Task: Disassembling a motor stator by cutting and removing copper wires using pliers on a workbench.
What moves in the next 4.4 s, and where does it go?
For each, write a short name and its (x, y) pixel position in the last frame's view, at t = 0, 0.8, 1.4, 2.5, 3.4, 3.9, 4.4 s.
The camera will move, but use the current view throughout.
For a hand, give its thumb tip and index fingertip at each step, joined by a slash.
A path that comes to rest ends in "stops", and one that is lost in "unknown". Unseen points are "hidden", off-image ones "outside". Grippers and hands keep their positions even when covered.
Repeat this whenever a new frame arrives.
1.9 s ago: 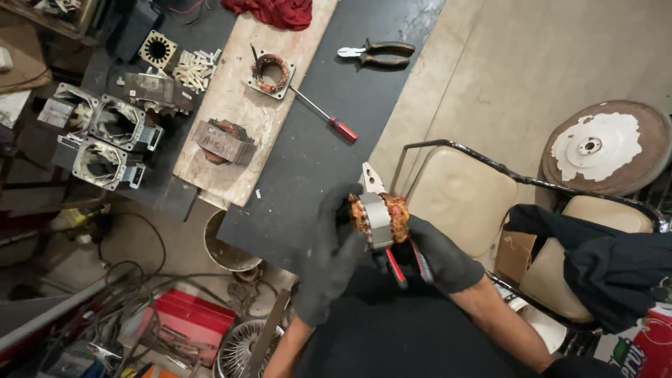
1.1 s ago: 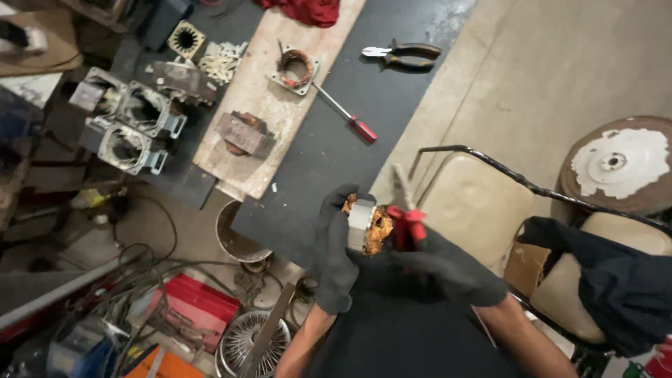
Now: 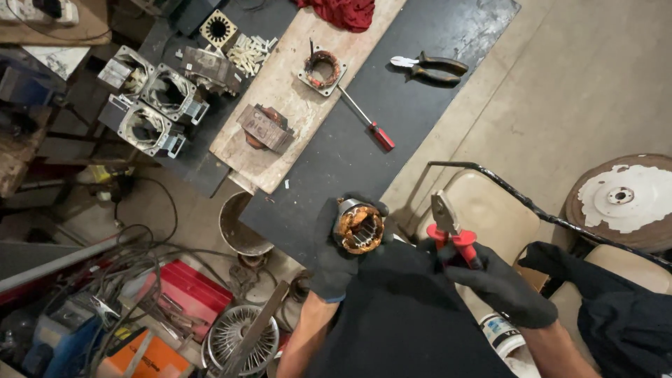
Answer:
round motor stator with copper windings: (358, 227) (366, 248) (375, 248) (364, 223) (381, 215) (371, 212) (369, 215)
red-handled pliers: (450, 233) (439, 255) (433, 270) (403, 245) (405, 221) (397, 205) (395, 206)
left hand: (365, 217)/(366, 197) (344, 239)/(364, 219) (369, 249)/(376, 225) (373, 247)/(365, 216) (381, 222)/(386, 192) (377, 231)/(375, 196) (374, 234)/(372, 199)
right hand: (448, 271)/(438, 256) (448, 276)/(437, 259) (452, 301)/(434, 258) (397, 267)/(409, 273) (418, 222)/(409, 209) (418, 198)/(407, 191) (421, 195)/(407, 186)

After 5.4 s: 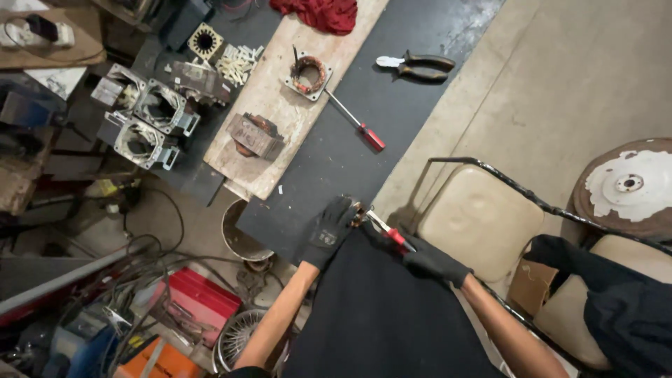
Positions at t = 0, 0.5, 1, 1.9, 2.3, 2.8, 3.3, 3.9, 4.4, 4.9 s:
round motor stator with copper windings: (356, 214) (361, 215) (363, 219) (358, 229) (358, 224) (363, 220) (366, 226) (345, 220) (354, 218) (365, 218)
red-handled pliers: (392, 234) (388, 241) (377, 237) (384, 238) (390, 250) (392, 244) (389, 238) (374, 229) (388, 238) (383, 240)
left hand: (356, 221)/(356, 205) (359, 224)/(358, 203) (357, 213)/(356, 209) (358, 199)/(354, 207) (355, 197)/(352, 203) (369, 194)/(360, 206) (375, 196)/(366, 207) (322, 202)/(319, 204) (344, 185)/(349, 201) (371, 198)/(361, 207)
right hand: (405, 260)/(391, 248) (400, 260)/(392, 254) (384, 261)/(383, 247) (399, 262)/(389, 235) (401, 275)/(392, 243) (404, 273)/(391, 238) (395, 265)/(393, 242) (380, 250)/(385, 227) (398, 260)/(391, 232) (385, 261)/(382, 241)

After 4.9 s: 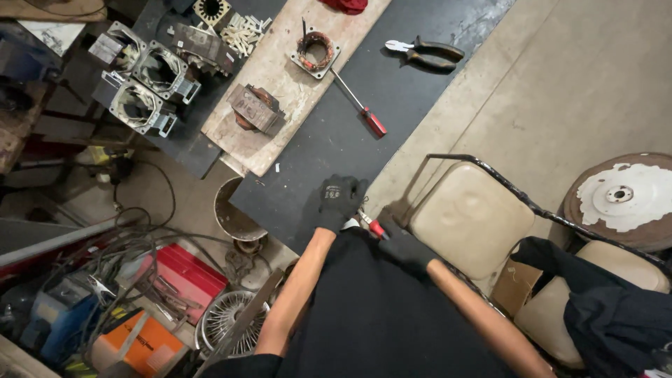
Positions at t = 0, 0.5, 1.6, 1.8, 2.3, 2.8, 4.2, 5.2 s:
round motor stator with copper windings: (358, 204) (348, 206) (334, 201) (340, 200) (349, 214) (347, 219) (344, 216) (341, 209)
red-handled pliers: (374, 227) (362, 229) (352, 221) (356, 228) (360, 234) (359, 238) (356, 229) (354, 234)
left hand: (366, 183)/(355, 193) (335, 176)/(332, 188) (322, 169)/(321, 182) (332, 171)/(328, 183) (340, 186)/(320, 168) (340, 197)/(325, 171) (347, 195)/(352, 164) (340, 183)/(336, 159)
right hand: (374, 247)/(373, 228) (364, 247)/(372, 242) (355, 233)/(355, 218) (361, 241)/(366, 227) (365, 247)/(364, 233) (360, 247)/(359, 230) (358, 236)/(358, 220) (350, 244)/(355, 238)

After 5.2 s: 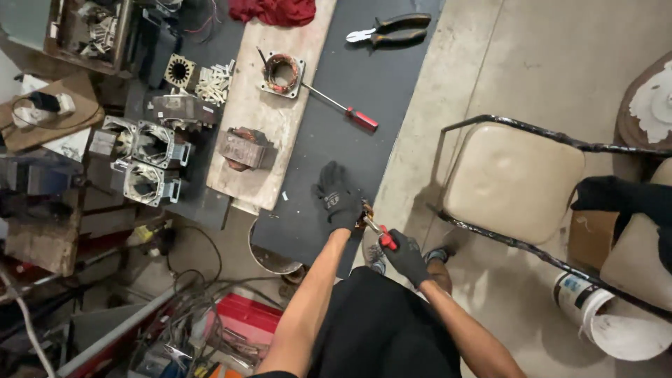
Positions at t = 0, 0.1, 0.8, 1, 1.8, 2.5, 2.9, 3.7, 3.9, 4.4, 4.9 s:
red-handled pliers: (383, 235) (384, 235) (383, 222) (379, 228) (387, 232) (402, 251) (383, 241) (387, 243) (389, 243) (356, 249) (376, 249)
right hand: (383, 247)/(386, 239) (381, 244)/(385, 236) (377, 228)/(383, 212) (379, 237)/(384, 221) (389, 237)/(389, 223) (409, 282)/(407, 244) (384, 265)/(388, 231) (392, 272)/(402, 237) (389, 272)/(406, 239) (327, 262)/(358, 249) (367, 261)/(382, 252)

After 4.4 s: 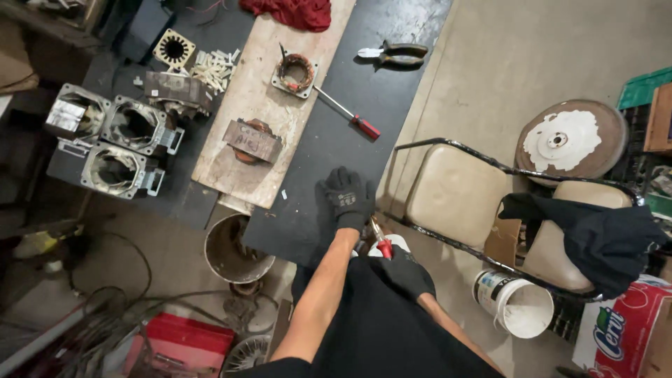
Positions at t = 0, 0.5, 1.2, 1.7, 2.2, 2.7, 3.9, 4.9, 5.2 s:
left hand: (364, 191)/(348, 173) (358, 192)/(347, 176) (359, 191)/(351, 183) (360, 191)/(358, 188) (377, 215)/(370, 220) (331, 206)/(323, 200) (363, 221)/(355, 199) (357, 217)/(359, 200) (359, 217)/(360, 202)
right hand: (362, 256)/(378, 246) (375, 259)/(383, 252) (383, 260)/(387, 235) (387, 260)/(389, 229) (389, 260)/(390, 227) (386, 260)/(387, 231) (407, 262)/(382, 247) (378, 265)/(366, 261) (383, 262)/(369, 255)

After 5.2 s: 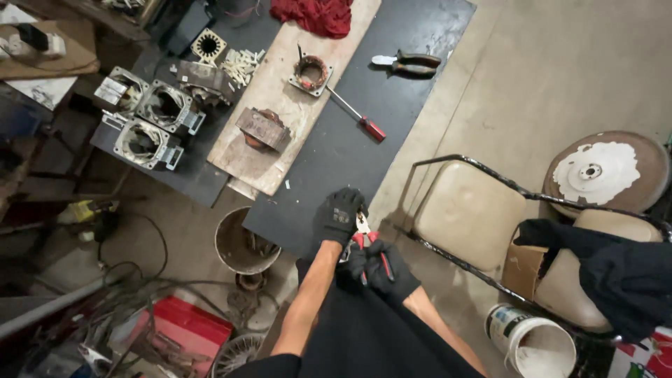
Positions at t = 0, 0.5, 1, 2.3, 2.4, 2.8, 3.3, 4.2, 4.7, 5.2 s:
round motor stator with copper windings: (359, 213) (358, 215) (356, 203) (366, 224) (368, 224) (359, 225) (318, 235) (351, 264) (355, 257) (340, 239)
red-handled pliers: (365, 237) (364, 241) (369, 240) (403, 248) (407, 253) (405, 229) (339, 189) (342, 207) stops
left hand: (358, 214)/(361, 199) (359, 204)/(359, 199) (361, 210)/(358, 194) (369, 223)/(371, 200) (371, 225)/(370, 202) (366, 235)/(354, 204) (338, 238)/(305, 206) (372, 267)/(342, 245) (372, 250)/(350, 218) (322, 210)/(346, 214)
right hand: (369, 253)/(356, 245) (364, 255)/(358, 251) (368, 262)/(363, 254) (398, 267)/(403, 244) (405, 271)/(408, 250) (394, 240)/(404, 224) (344, 197)/(346, 189) (371, 265)/(374, 240) (381, 236)/(377, 257) (370, 213)/(380, 199)

